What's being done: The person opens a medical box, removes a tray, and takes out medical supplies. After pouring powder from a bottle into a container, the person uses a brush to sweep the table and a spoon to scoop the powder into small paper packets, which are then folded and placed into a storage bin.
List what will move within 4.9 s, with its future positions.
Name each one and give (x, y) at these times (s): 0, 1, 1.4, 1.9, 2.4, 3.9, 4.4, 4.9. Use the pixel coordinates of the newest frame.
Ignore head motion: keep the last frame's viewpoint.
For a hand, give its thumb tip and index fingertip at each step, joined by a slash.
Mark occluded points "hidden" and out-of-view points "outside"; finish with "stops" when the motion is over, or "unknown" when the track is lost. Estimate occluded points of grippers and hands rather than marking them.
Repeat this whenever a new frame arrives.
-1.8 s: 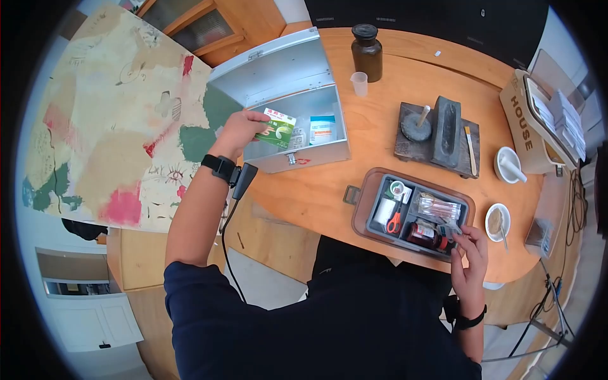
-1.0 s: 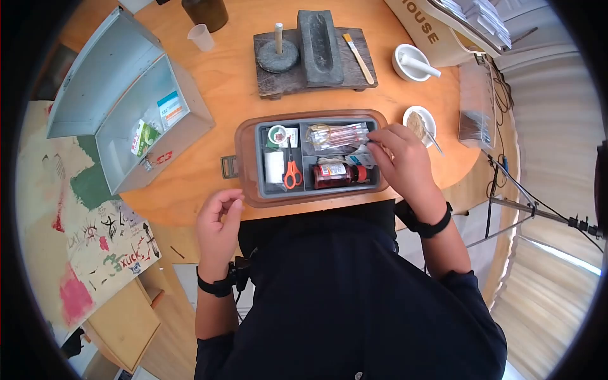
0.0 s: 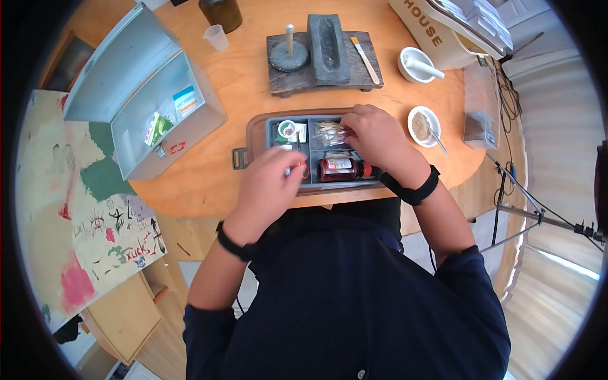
clear pack of red iodine swabs: (331, 134) (350, 112) (356, 114) (322, 114) (270, 151) (238, 155) (250, 156) (245, 159)
blue and white alcohol wipe packets: hidden (371, 153) (371, 153) (368, 154) (366, 154) (377, 129) (360, 156) (361, 154)
left hand: (299, 168)/(299, 157) (313, 129)/(312, 124) (322, 144)/(322, 133) (314, 117)/(307, 87) (253, 154)/(240, 133) (220, 165)/(212, 153) (233, 164)/(225, 150) (227, 166)/(217, 153)
right hand: (351, 139)/(349, 130) (368, 118)/(371, 115) (375, 118)/(378, 116) (349, 117)/(352, 109) (377, 155)/(376, 146) (387, 130)/(388, 125) (374, 155)/(373, 150) (376, 158)/(374, 150)

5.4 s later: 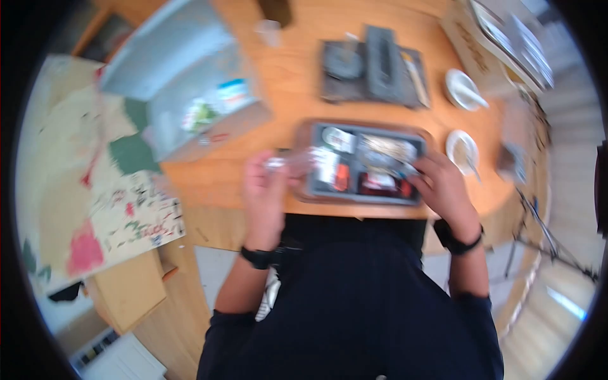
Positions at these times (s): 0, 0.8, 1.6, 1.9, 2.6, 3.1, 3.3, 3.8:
clear pack of red iodine swabs: (295, 161) (288, 158) (292, 156) (293, 156) (296, 155) (297, 157) (299, 157) (361, 146)
blue and white alcohol wipe packets: (405, 170) (424, 165) (420, 166) (424, 161) (426, 161) (430, 159) stops
left hand: (282, 166)/(272, 152) (274, 164)/(267, 150) (279, 162)/(271, 147) (280, 163)/(272, 149) (283, 162)/(275, 147) (285, 162)/(276, 148) (284, 162)/(277, 148) (355, 143)/(349, 129)
right hand: (415, 179)/(417, 167) (431, 168)/(434, 161) (424, 168)/(426, 162) (427, 163)/(426, 157) (429, 164)/(429, 158) (433, 161)/(433, 156) (432, 163)/(431, 159) (438, 163)/(437, 160)

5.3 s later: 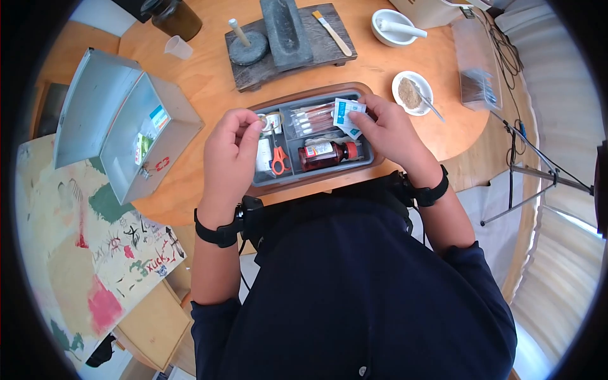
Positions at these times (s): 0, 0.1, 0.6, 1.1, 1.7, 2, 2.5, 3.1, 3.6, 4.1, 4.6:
blue and white alcohol wipe packets: (348, 116) (351, 111) (342, 119) (309, 124) (313, 135) (328, 126) (330, 128) (325, 128) (333, 128) (347, 132) (340, 133)
white gauze roll: (263, 155) (263, 155) (263, 155) (263, 155) (263, 155) (263, 155) (262, 153) (265, 155) (218, 156) (147, 136) (152, 140)
left hand: (258, 124)/(258, 123) (250, 123)/(250, 122) (325, 123)/(324, 98) (299, 127)/(298, 107) (302, 140)/(300, 133) (241, 165)/(235, 154) (262, 165)/(253, 144) (263, 163)/(251, 157) (205, 163)/(191, 149) (133, 127)/(130, 123) (283, 168)/(267, 168)
right hand: (352, 116)/(355, 109) (354, 110)/(356, 104) (348, 116)/(344, 113) (330, 120)/(320, 110) (325, 122)/(314, 113) (344, 116)/(336, 110) (345, 121)/(337, 115) (343, 119)/(337, 117) (353, 117)/(346, 116) (367, 125)/(360, 119) (363, 124)/(355, 118)

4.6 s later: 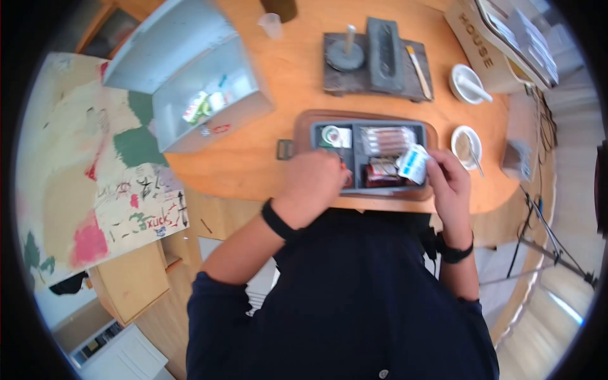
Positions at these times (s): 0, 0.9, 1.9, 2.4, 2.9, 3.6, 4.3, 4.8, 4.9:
blue and white alcohol wipe packets: (413, 163) (358, 156) (332, 168) stops
small orange-handled scissors: (344, 171) (300, 166) (344, 185) (368, 158) (341, 154) (336, 161) (340, 157) stops
left hand: (346, 176)/(331, 171) (298, 161)/(294, 165) (339, 175)/(336, 175) (271, 176)/(271, 173) (266, 174)/(265, 169) (269, 173)/(267, 168) (318, 174)/(319, 161) (317, 178)/(320, 168) (332, 182)/(338, 173)
right hand: (430, 163)/(425, 155) (375, 145)/(366, 138) (345, 189)/(351, 192) (372, 152)/(371, 152) (341, 156)/(339, 152) (340, 149)/(334, 141) (434, 169)/(434, 162) (410, 173)/(408, 168) (410, 168)/(408, 164)

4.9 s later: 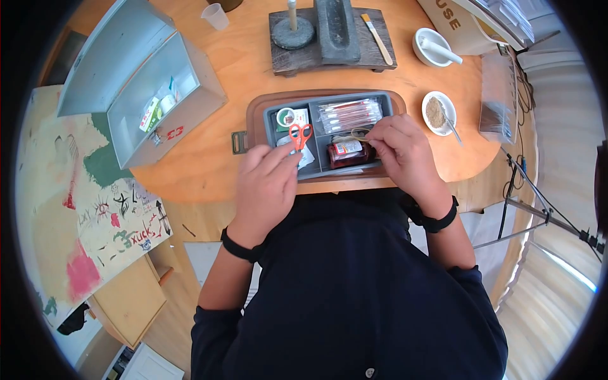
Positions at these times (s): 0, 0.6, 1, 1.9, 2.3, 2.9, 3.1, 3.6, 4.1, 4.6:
teal and white plastic supply packet: (175, 90) (175, 90) (175, 90) (175, 90) (175, 90) (175, 103) stops
thin tan rubber band: (355, 136) (286, 161) stops
left hand: (292, 170)/(296, 158) (256, 168)/(256, 157) (253, 149)/(250, 135) (203, 167)/(195, 160) (204, 167)/(194, 160) (205, 167)/(193, 158) (205, 167)/(194, 159) (200, 170)/(189, 160) (155, 152)/(142, 139) (274, 161)/(267, 139)
right hand: (376, 142)/(373, 138) (336, 140)/(334, 128) (394, 137)/(397, 136) (306, 125)/(302, 119) (157, 97)/(152, 95) (171, 103)/(167, 99) (164, 88)/(158, 83) (426, 150)/(427, 152) (408, 138)/(411, 134) (392, 134)/(398, 128)

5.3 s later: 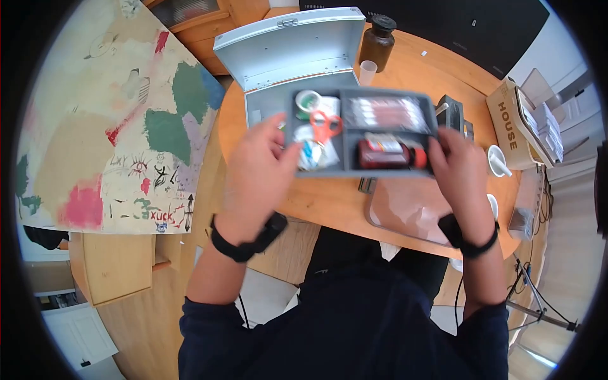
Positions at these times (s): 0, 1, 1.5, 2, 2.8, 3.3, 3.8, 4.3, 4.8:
silver metal medical box with hinged lid: (290, 85) (290, 85) (290, 85) (307, 101) (306, 110) (308, 111) (308, 111) (309, 111) (312, 102)
gray compartment tray: (361, 132) (304, 113) (311, 111) (311, 111) hidden hidden hidden hidden hidden
left hand: (296, 147)/(285, 116) (255, 131)/(241, 111) (249, 112)/(240, 78) (280, 55)/(274, 36) (285, 160)/(301, 127) (306, 150)/(299, 125) (302, 158)/(300, 127) (289, 155)/(301, 127) (313, 152)/(317, 108)
right hand: (433, 140)/(439, 142) (361, 105)/(373, 104) (436, 195)/(437, 191) (451, 228)/(453, 221) (312, 174)/(305, 161) (316, 160)/(320, 160) (333, 151)/(342, 149) (318, 158)/(330, 164) (346, 199)/(350, 198)

